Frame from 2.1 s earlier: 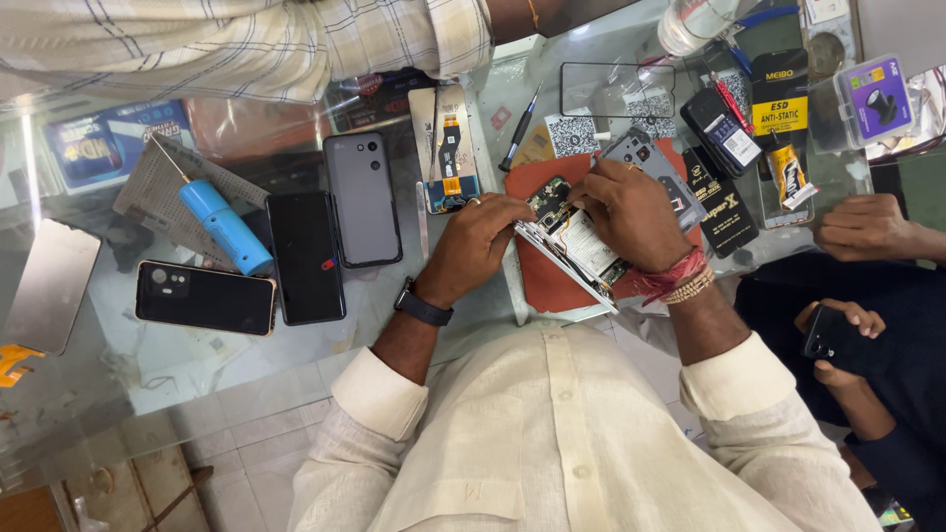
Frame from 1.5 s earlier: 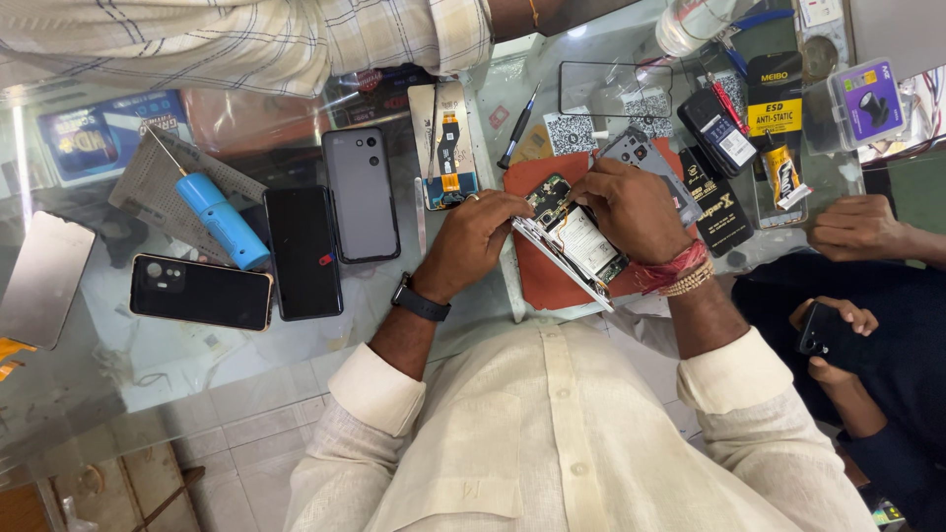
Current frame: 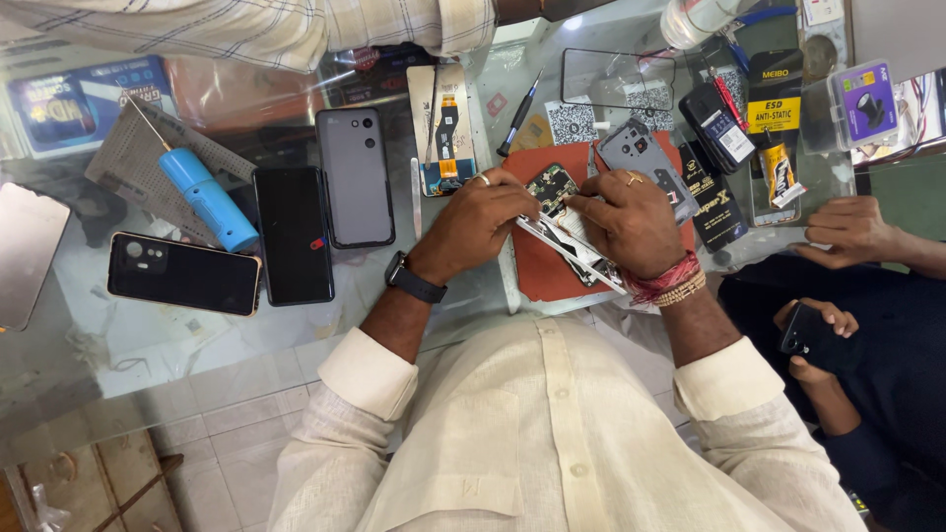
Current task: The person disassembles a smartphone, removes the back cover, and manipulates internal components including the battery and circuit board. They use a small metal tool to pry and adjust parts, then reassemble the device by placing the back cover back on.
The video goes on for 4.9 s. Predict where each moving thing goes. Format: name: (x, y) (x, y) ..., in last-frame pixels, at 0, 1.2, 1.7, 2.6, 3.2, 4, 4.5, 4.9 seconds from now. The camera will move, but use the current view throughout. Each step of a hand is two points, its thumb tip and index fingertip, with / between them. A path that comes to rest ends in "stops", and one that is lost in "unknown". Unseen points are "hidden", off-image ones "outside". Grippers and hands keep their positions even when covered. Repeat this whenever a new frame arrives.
left hand: (516, 217)/(538, 215) (546, 229)/(555, 222) (545, 228)/(552, 221) (535, 223)/(545, 218) (541, 224)/(551, 219) stops

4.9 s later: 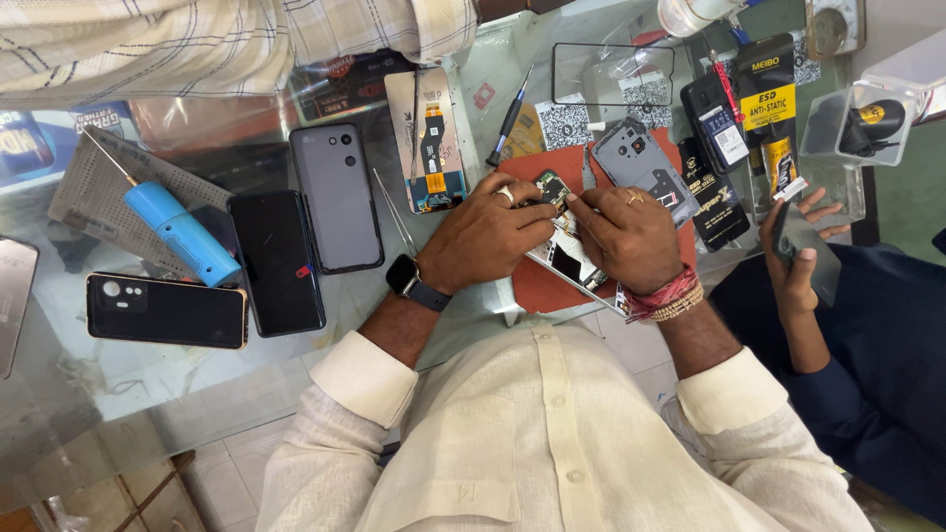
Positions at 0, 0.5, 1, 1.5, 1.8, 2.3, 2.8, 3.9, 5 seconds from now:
left hand: (539, 236)/(545, 232) (543, 236)/(546, 232) (543, 236)/(544, 232) (542, 237)/(546, 233) (543, 237)/(547, 233) (543, 238)/(544, 233) (540, 240)/(543, 233) (527, 235)/(545, 229) (511, 236)/(537, 231)
right hand: (579, 218)/(570, 197) (580, 222)/(569, 198) (580, 219)/(568, 196) (580, 220)/(572, 196) (581, 225)/(569, 201) (579, 224)/(567, 201) (578, 230)/(567, 202) (590, 228)/(577, 207) (606, 324)/(614, 295)

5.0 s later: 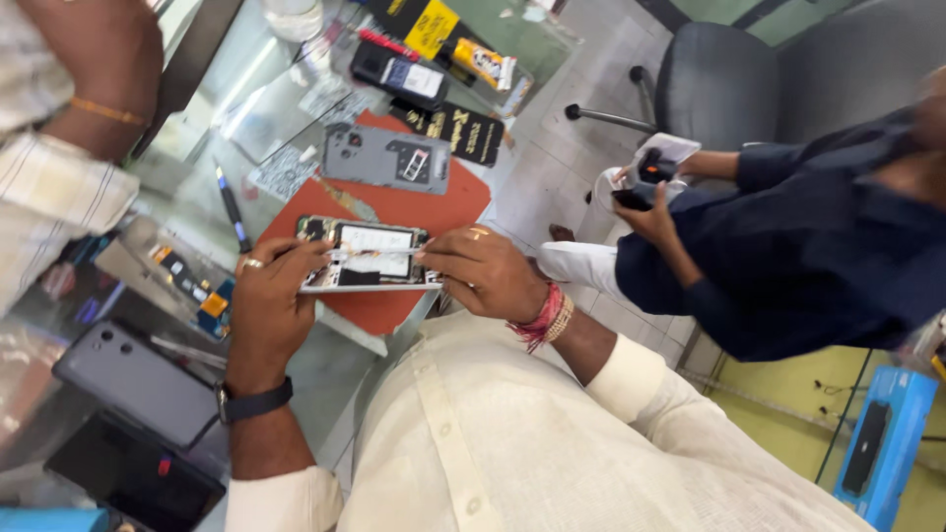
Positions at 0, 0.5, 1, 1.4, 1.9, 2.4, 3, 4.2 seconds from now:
silver-backed phone display panel: (370, 285) (382, 249) (368, 271) (365, 278) (368, 279) (372, 273) (374, 274) (374, 252)
left hand: (313, 278)/(326, 258) (308, 262)/(305, 238) (296, 268)/(303, 251) (299, 274)/(304, 256) (302, 272)/(312, 254) (309, 268)/(317, 252) (309, 269)/(318, 251) (315, 263)/(317, 249)
right hand: (443, 281)/(418, 257) (435, 258)/(417, 238) (383, 237)/(354, 226) (351, 243)/(320, 231) (358, 242)/(321, 231) (361, 242)/(325, 229) (361, 243)/(326, 235) (387, 217)/(356, 199)

